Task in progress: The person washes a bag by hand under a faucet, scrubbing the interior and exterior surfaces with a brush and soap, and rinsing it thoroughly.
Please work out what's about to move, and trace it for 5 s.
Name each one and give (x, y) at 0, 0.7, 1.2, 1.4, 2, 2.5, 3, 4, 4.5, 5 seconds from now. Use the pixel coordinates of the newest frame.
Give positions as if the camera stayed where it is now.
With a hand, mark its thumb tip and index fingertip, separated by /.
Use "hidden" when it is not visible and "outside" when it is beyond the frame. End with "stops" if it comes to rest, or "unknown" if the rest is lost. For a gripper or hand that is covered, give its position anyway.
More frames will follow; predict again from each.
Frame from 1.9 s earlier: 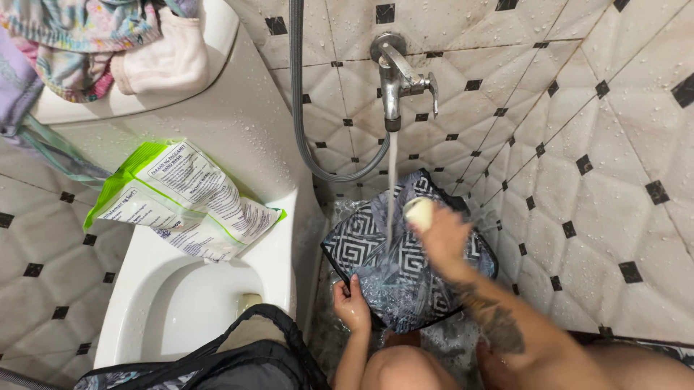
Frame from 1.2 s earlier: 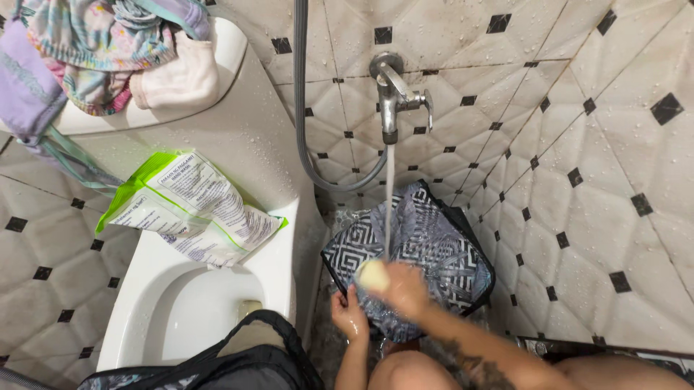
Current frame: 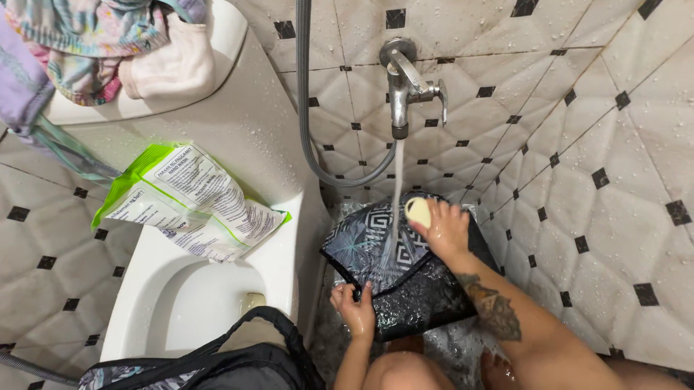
cream scrub brush: (422, 213) (431, 213) (504, 244) (462, 258) (474, 238) (410, 225) (387, 224) (347, 270) (435, 234) (452, 236)
patterned fabric bag with beige lining: (385, 245) (387, 240) (407, 270) (392, 261) (405, 248) (401, 256) (402, 255) (405, 245) (398, 251) (411, 268)
left hand: (369, 287)/(357, 290) (373, 266)/(359, 268) (362, 310)/(360, 311) (373, 299)/(362, 302) (359, 295)/(357, 304) (368, 303)/(363, 313) (365, 304)/(360, 314) (358, 305)/(351, 313) (367, 276)/(358, 282) (366, 299)/(353, 301)
right hand: (403, 231)/(422, 207) (422, 227)/(443, 206) (481, 241)/(486, 229) (443, 270)/(461, 262) (452, 261)/(471, 240) (398, 239)/(417, 223) (381, 237)/(404, 213) (355, 276)/(372, 250) (425, 244)/(451, 221) (439, 259)/(461, 230)

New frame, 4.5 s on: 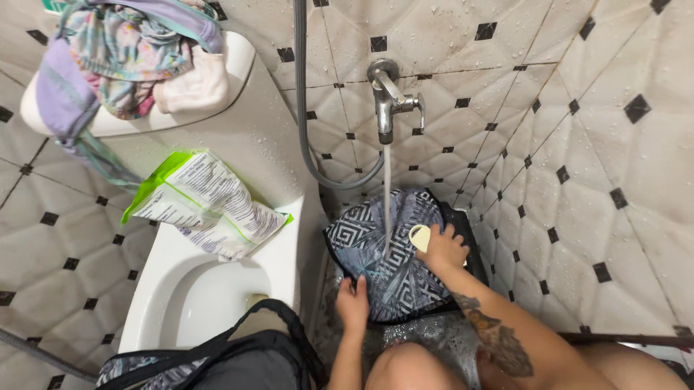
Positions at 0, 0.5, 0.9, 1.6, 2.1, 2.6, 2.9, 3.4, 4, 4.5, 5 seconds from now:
cream scrub brush: (424, 238) (438, 239) (421, 215) (387, 279) (436, 233) (483, 245) (469, 259) (382, 256) (430, 221) (416, 219) (433, 231)
patterned fabric bag with beige lining: (390, 255) (403, 272) (407, 272) (417, 261) (407, 267) (394, 239) (393, 251) (386, 244) (380, 248) stops
left hand: (362, 279)/(354, 285) (362, 301)/(350, 304) (366, 296)/(358, 294) (359, 297)/(350, 293) (362, 259)/(364, 265) (355, 270)/(351, 287) (360, 293)/(355, 294) (362, 302)/(360, 297) (361, 300)/(358, 298) (363, 301)/(360, 301) (350, 297)/(345, 300)
right hand: (415, 248)/(438, 226) (427, 261)/(447, 234) (400, 233)/(424, 218) (377, 292)/(397, 266) (423, 235)/(440, 228) (473, 221)/(475, 227) (451, 243)/(477, 245) (373, 278)/(388, 249) (398, 238)/(424, 216) (388, 235)/(412, 216) (418, 239)/(438, 220)

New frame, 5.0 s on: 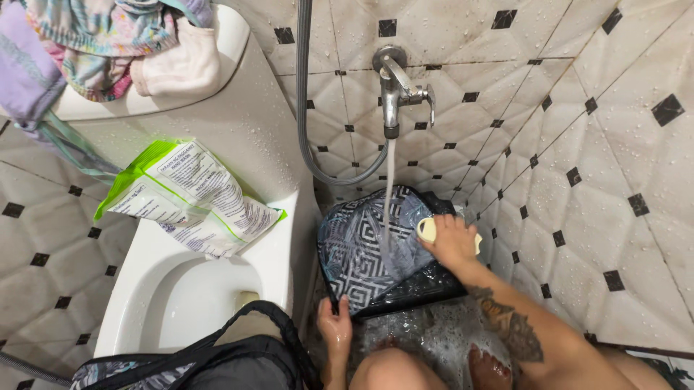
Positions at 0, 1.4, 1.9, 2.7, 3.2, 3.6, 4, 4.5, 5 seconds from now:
cream scrub brush: (433, 232) (381, 243) (446, 229) (334, 285) (387, 288) (400, 249) (403, 246) (393, 211) (436, 219)
patterned fabric bag with beige lining: (376, 246) (399, 270) (395, 263) (412, 258) (407, 257) (406, 267) (398, 272) (395, 273) (403, 269)
left hand: (345, 299)/(339, 301) (353, 307)/(349, 316) (354, 298)/(346, 307) (359, 302)/(349, 303) (356, 295)/(342, 287) (356, 257)/(339, 253) (347, 280)/(333, 279) (343, 289)/(337, 287) (378, 292)/(370, 288)
right hand: (417, 240)/(438, 220) (366, 264)/(386, 242) (414, 248)/(441, 228) (327, 300)/(335, 263) (374, 306)/(386, 272) (392, 266)/(402, 240) (411, 266)/(399, 244) (378, 230)/(389, 216) (428, 227)/(433, 208)

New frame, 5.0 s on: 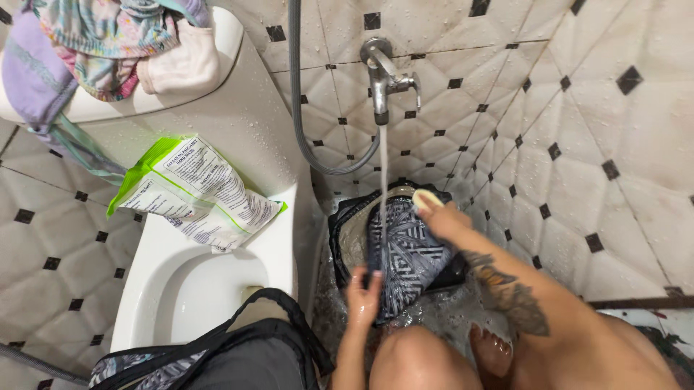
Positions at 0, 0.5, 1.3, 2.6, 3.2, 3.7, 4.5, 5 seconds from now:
cream scrub brush: (428, 203) (434, 216) (436, 203) (363, 281) (396, 201) (428, 211) (411, 218) (391, 267)
patterned fabric bag with beige lining: (399, 251) (398, 244) (414, 251) (395, 235) (380, 243) (378, 239) (379, 237) (412, 231)
left hand: (377, 274)/(369, 271) (429, 301)/(422, 296) (364, 270)/(369, 275) (356, 288)/(353, 285) (357, 288)/(357, 288) (355, 286)/(354, 283) (353, 267)/(342, 266) (370, 287)/(365, 294)
right hand: (421, 210)/(425, 192) (426, 218)/(435, 212) (430, 192)/(423, 202) (367, 278)/(379, 252) (378, 223)/(394, 207) (407, 230)/(433, 211) (405, 229)/(425, 211) (391, 275)/(405, 242)

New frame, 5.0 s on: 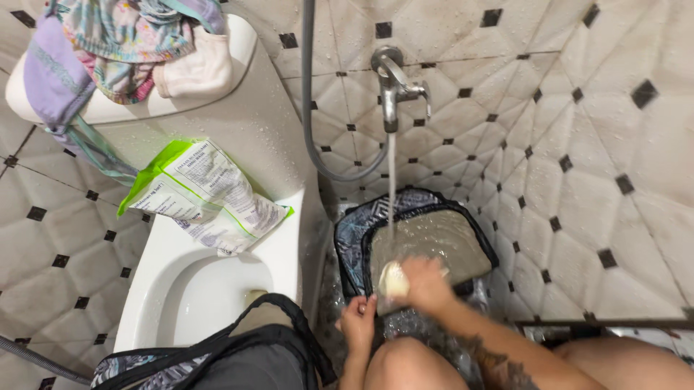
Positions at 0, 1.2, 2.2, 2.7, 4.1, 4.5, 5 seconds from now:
cream scrub brush: (395, 281) (384, 223) (426, 212) (399, 234) (495, 135) (400, 223) (365, 263)
patterned fabric bag with beige lining: (416, 245) (413, 266) (398, 271) (401, 272) (416, 266) (397, 271) (409, 256)
left hand: (372, 300)/(367, 307) (370, 282)/(357, 272) (352, 290)/(346, 293) (348, 292)/(343, 295) (320, 260)/(284, 255) (358, 294)/(344, 292) (351, 294)/(346, 294)
right hand: (394, 289)/(409, 256) (373, 223)/(389, 220) (411, 237)/(412, 223) (396, 252)/(399, 239) (487, 152)/(477, 142) (383, 251)/(409, 222) (366, 279)/(383, 252)

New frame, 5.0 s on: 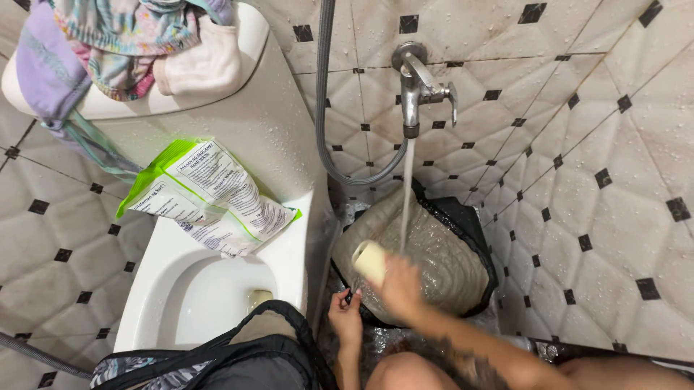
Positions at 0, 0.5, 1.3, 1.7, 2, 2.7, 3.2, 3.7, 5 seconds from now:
cream scrub brush: (372, 263) (435, 245) (435, 224) (444, 240) (506, 271) (304, 234) (337, 243) (347, 304) (403, 250)
patterned fabric bag with beige lining: (418, 258) (403, 263) (379, 242) (382, 238) (387, 235) (416, 226) (396, 240) (390, 242) (390, 242)
left hand: (356, 293)/(351, 293) (377, 296)/(367, 305) (360, 276)/(330, 277) (400, 302)/(390, 280) (403, 291)/(402, 277) (309, 245)/(302, 246) (371, 234)/(342, 241) (376, 264)/(365, 257) (401, 253)/(386, 246)
right hand: (372, 281)/(391, 253) (436, 258)/(452, 230) (416, 248)/(437, 225) (433, 255)/(459, 237) (487, 255)/(518, 252) (323, 206)/(314, 225) (433, 232)/(443, 231) (402, 231)/(396, 227) (409, 216)/(404, 210)

